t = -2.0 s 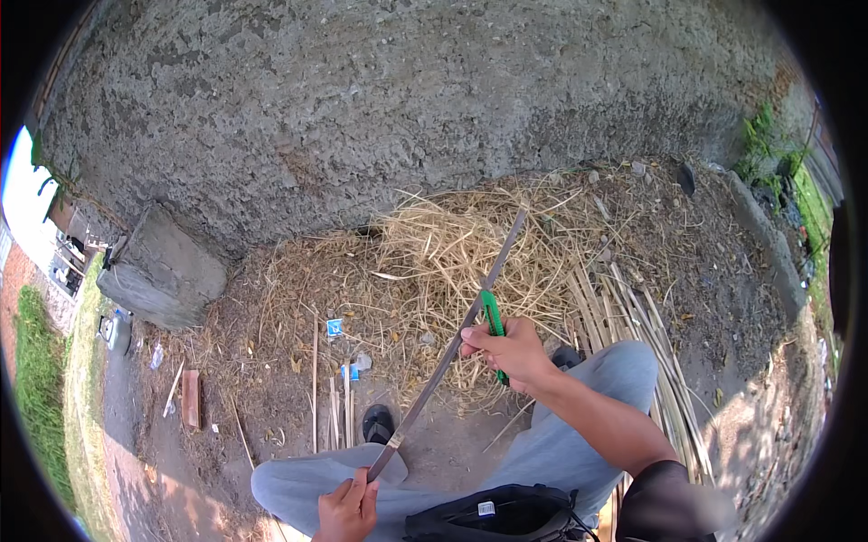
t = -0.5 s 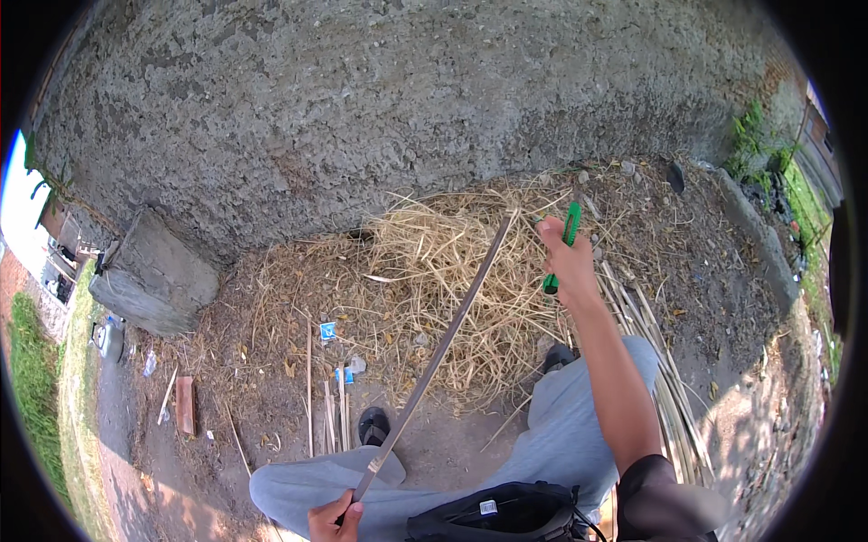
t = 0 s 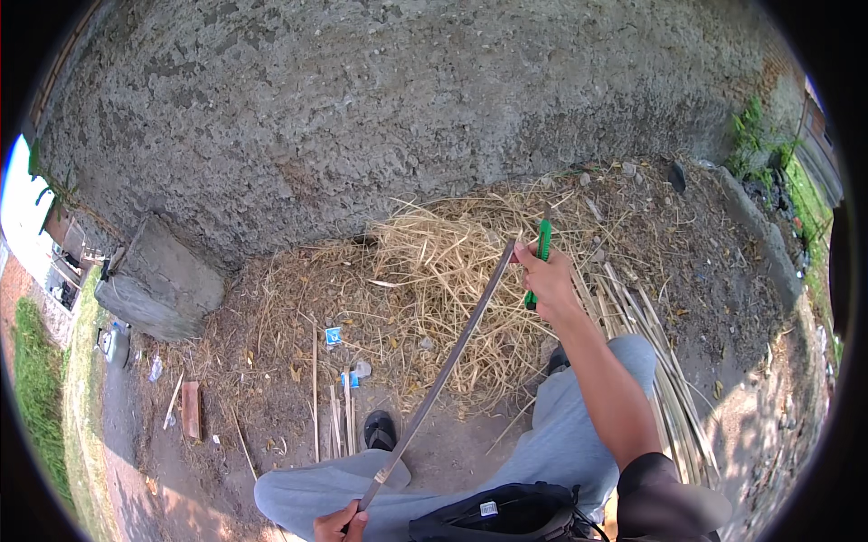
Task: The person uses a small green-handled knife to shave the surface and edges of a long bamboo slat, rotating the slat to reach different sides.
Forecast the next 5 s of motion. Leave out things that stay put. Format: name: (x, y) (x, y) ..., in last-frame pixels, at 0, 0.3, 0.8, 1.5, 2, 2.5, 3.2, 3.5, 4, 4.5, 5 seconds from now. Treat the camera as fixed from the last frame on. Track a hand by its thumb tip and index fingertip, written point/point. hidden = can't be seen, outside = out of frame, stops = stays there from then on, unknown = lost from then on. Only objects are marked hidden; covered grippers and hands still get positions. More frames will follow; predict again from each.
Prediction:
long bamboo slat: (387, 472) (394, 474) (359, 471) (395, 474) (399, 478) (396, 483) (384, 482) (358, 438) (351, 377) (355, 322) (453, 104)
green utility knife: (540, 257) (540, 264) (564, 248) (482, 290) (489, 286) (496, 266) (569, 228) (497, 297) (453, 352) (483, 313) (490, 295)
left hand: (362, 513)/(358, 505) (360, 518)/(373, 523) (354, 527)/(372, 527) (370, 529)/(392, 537) (371, 537)/outside outside outside (327, 519)/(334, 531) (324, 392)/(320, 400) (343, 340)/(324, 327) (469, 355)/(448, 329)
right hand: (516, 247)/(522, 253) (526, 245)/(526, 254) (554, 228)/(551, 238) (488, 297)/(488, 281) (490, 293)/(493, 278) (498, 274)/(504, 265) (566, 229)/(568, 232) (478, 305)/(482, 288) (465, 337)/(449, 316) (488, 307)/(477, 291) (447, 306)/(453, 306)

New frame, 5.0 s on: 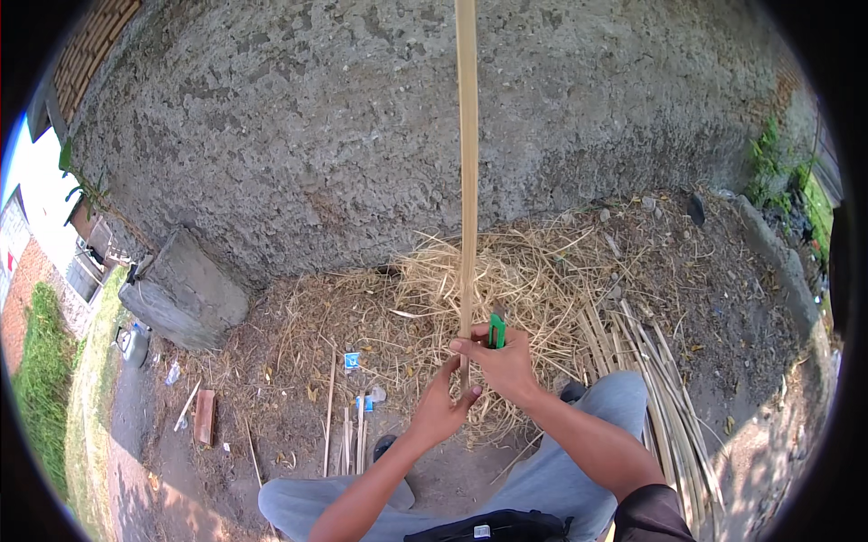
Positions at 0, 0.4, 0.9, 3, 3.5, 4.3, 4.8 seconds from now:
long bamboo slat: (469, 149) (541, 189) (463, 300) (410, 383) (421, 382) (426, 421) (444, 462)
green utility knife: (496, 332) (537, 307) (589, 266) (478, 344) (429, 407) (474, 340) (561, 280)
left hand: (475, 387)/(458, 361) (403, 385)/(409, 386) (299, 393)/(297, 415) (390, 408)/(402, 415) (408, 422)/(419, 430) (407, 465)/(411, 476) outside
right hand: (456, 341)/(462, 341) (514, 296)/(506, 282) (606, 229)/(574, 238) (477, 353)/(478, 335) (436, 417)/(440, 408) (473, 343)/(480, 339) (555, 289)/(560, 295)

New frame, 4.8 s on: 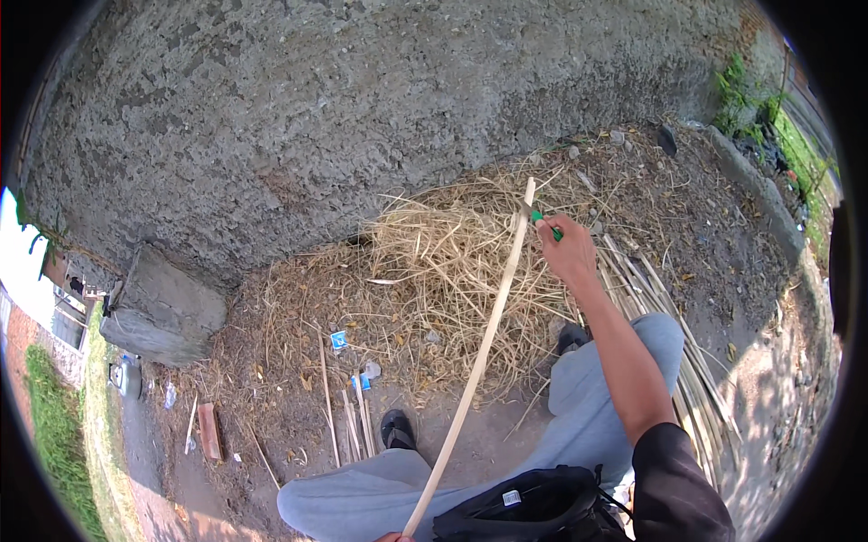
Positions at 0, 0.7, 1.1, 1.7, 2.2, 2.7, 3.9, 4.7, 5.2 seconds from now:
long bamboo slat: (453, 434) (420, 367) (420, 365) (431, 397) (406, 414) (414, 367) (397, 436) (413, 406) (416, 426)
green utility knife: (544, 222) (437, 395) (435, 396) (454, 339) (500, 286) (428, 395) (451, 346) (436, 387) (449, 344)
left hand: (403, 534)/(408, 540) (411, 427)/(417, 431) (416, 422)/(423, 429) (431, 439)/(433, 446) (390, 465)/(391, 465) (406, 426)/(403, 427) (384, 497)/(397, 511) (403, 444)/(417, 464) (403, 480)/(414, 499)
right hand: (539, 232)/(545, 238) (443, 405)/(447, 394) (443, 404)/(442, 389) (463, 338)/(467, 328) (500, 292)/(505, 294) (439, 404)/(439, 390) (453, 348)/(461, 343) (445, 394)/(446, 382) (449, 354)/(453, 344)

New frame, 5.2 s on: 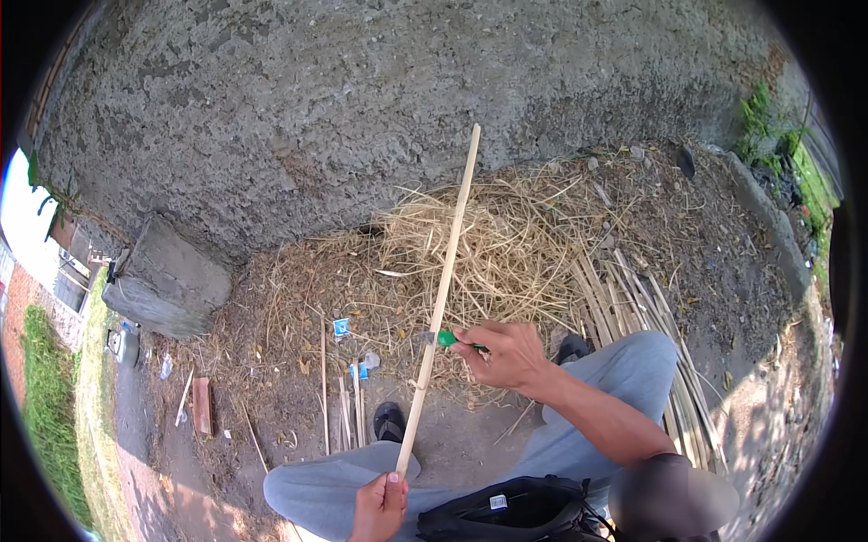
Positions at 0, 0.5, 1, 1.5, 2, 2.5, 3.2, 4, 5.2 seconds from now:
long bamboo slat: (414, 420) (407, 441) (398, 440) (412, 408) (418, 410) (410, 432) (425, 427) (442, 378) (393, 455)
green utility knife: (454, 341) (478, 296) (481, 316) (430, 424) (446, 378) (509, 298) (516, 307) (490, 322) (518, 276)
left hand: (395, 473)/(403, 493) (377, 527)/(380, 538) (363, 518)/(364, 527) (381, 493)/(383, 494) (404, 475)/(408, 476) (382, 518)/(382, 515) (360, 533)/(363, 533) (434, 404)/(439, 399) (379, 489)/(400, 493)
right hand: (453, 351)/(459, 341) (492, 292)/(498, 287) (483, 319)/(490, 320) (436, 433)/(438, 419) (449, 389)/(453, 379) (506, 299)/(516, 298) (502, 298)/(495, 286) (468, 327)/(475, 328) (519, 271)/(519, 277)

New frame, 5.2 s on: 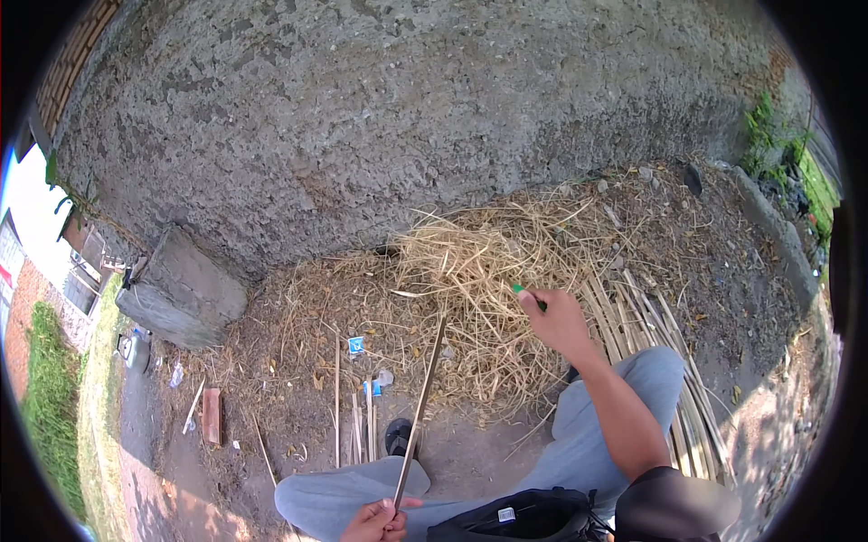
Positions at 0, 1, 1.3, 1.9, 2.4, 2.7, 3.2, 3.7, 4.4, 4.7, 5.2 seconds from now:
long bamboo slat: (406, 467) (434, 456) (404, 463) (429, 455) (420, 459) (429, 485) (407, 463) (424, 452) (426, 468) (405, 474) (427, 458)
green utility knife: (526, 295) (467, 398) (540, 280) (465, 398) (465, 390) (539, 292) (469, 381) (460, 397) (483, 345) (534, 280) (457, 407)
left hand: (391, 499)/(412, 505) (420, 486)/(432, 502) (386, 500)/(399, 516) (417, 474)/(417, 490) (415, 480)/(411, 489) (403, 517)/(400, 518) (397, 491)/(399, 498) (412, 472)/(425, 474) (413, 500)/(421, 485) (393, 506)/(398, 490) (413, 481)/(424, 472)
right hand: (527, 290)/(527, 296) (473, 393)/(476, 377) (536, 288)/(533, 291) (467, 404)/(469, 388) (463, 398)/(469, 382) (526, 301)/(534, 306) (468, 386)/(470, 370) (460, 407)/(461, 388) (480, 349)/(488, 336) (526, 295)/(526, 303) (457, 416)/(459, 399)

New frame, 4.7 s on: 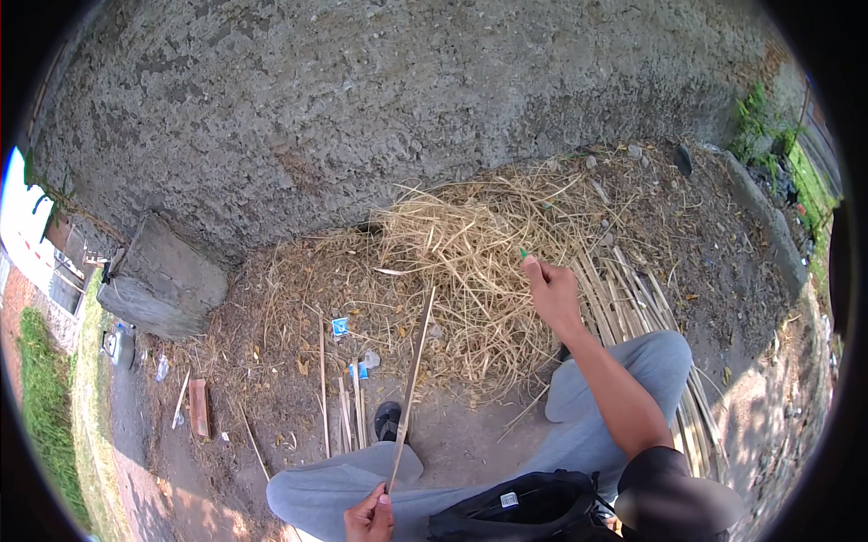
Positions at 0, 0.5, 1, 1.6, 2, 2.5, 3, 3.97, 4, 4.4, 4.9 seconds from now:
long bamboo slat: (396, 463) (419, 447) (417, 440) (398, 444) (406, 445) (398, 443) (369, 394) (241, 366) (249, 378) hidden hidden
green utility knife: (528, 257) (450, 393) (451, 382) (502, 302) (487, 319) (508, 363) (542, 301) (584, 284) (588, 283) (726, 357) (646, 473)
left hand: (385, 498)/(390, 480) (406, 472)/(416, 460) (411, 471)/(423, 458) (392, 481)/(384, 464) (400, 479)/(391, 462) (389, 478)/(385, 463) (344, 415)/(356, 394) (232, 401)/(234, 402) (240, 416)/(243, 418) (296, 422)/(303, 424) (335, 398)/(341, 399)
right hand: (520, 273)/(519, 282) (451, 402)/(452, 384) (456, 382)/(461, 363) (507, 303)/(496, 312) (491, 322)/(482, 325) (499, 333)/(476, 366) (518, 291)/(503, 303) (572, 261)/(561, 265) (578, 259)/(567, 263) (718, 343)/(710, 351) (625, 473)/(629, 482)

